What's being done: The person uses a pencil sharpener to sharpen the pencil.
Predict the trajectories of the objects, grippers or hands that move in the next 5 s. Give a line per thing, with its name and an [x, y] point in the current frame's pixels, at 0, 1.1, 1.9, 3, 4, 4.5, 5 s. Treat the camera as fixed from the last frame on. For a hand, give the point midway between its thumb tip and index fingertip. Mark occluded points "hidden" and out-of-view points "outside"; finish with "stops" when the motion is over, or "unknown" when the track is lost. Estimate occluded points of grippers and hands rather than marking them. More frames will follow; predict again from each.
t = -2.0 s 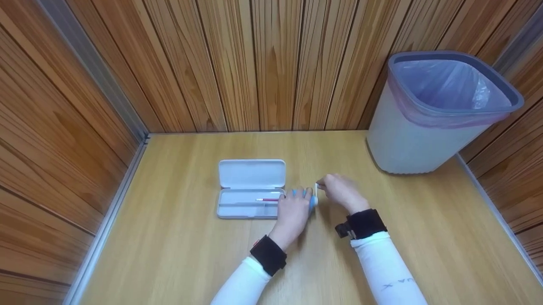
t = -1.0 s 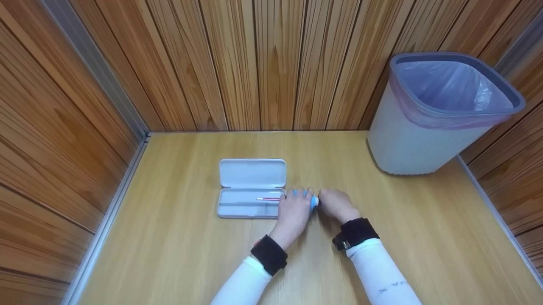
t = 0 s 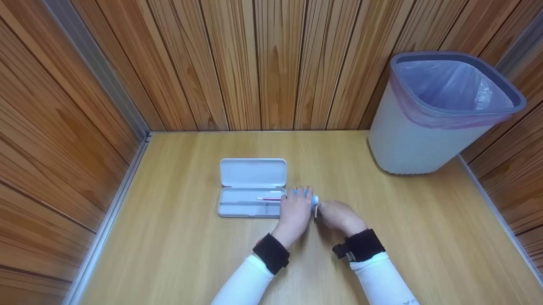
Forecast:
right hand: [321, 212] [325, 211] [326, 204] [325, 192] [323, 186] [322, 185] [319, 191]

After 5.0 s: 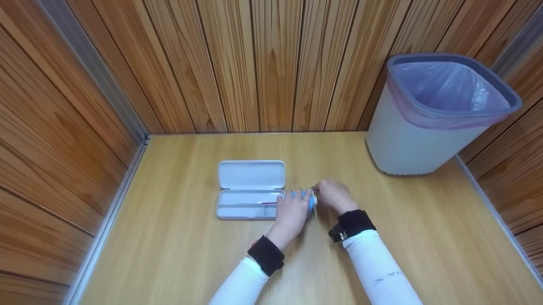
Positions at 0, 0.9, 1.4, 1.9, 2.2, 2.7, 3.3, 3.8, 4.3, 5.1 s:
right hand: [318, 192] [322, 210] [323, 214] [323, 216] [325, 217] [325, 217] [323, 212] [323, 204] [322, 193] [320, 186]

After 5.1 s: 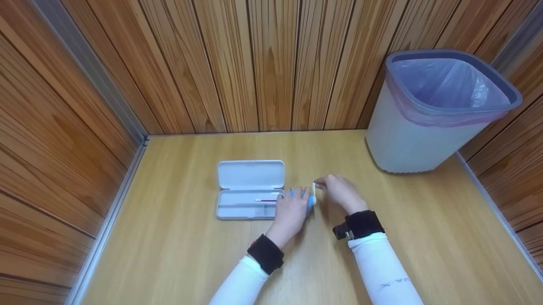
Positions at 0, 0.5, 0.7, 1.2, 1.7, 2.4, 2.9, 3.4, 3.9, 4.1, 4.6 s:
right hand: [319, 185] [319, 194] [320, 197] [322, 204] [322, 210] [321, 218] [322, 216] [322, 206] [321, 197] [321, 194] [320, 187]

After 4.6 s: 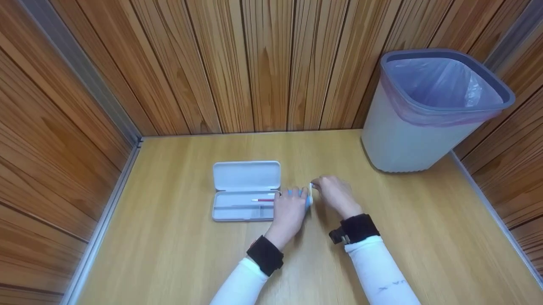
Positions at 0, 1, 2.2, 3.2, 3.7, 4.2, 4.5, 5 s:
right hand: [316, 187] [316, 209] [320, 217] [318, 200] [316, 189] [315, 185] [315, 187] [319, 201]

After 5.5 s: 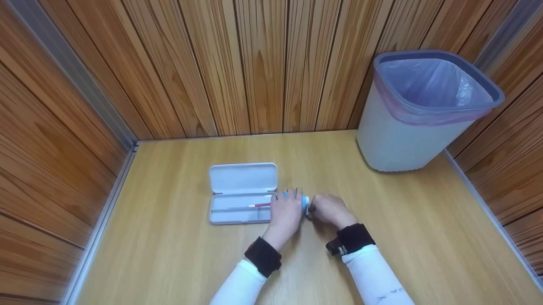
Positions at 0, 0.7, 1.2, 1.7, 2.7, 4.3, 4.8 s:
red pencil: [266, 204] [265, 205] hidden hidden hidden hidden [219, 200]
left hand: [303, 196] [304, 198] [280, 202] stops
right hand: [314, 216] [312, 201] [296, 191] [282, 203] stops

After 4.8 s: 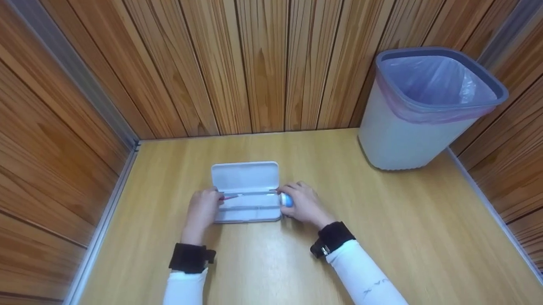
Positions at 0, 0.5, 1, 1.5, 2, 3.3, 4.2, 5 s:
blue hand-crank pencil sharpener: [291, 201] [292, 201] [292, 201] [293, 201] [293, 202] [307, 201] stops
red pencil: [221, 199] [244, 199] stops
left hand: [229, 201] [247, 200] [248, 201] [272, 198] [291, 198] [311, 202] [309, 196] [310, 196]
right hand: [283, 200] [283, 201] [283, 201] [283, 200] [286, 200] [324, 191] [317, 201] [316, 202]

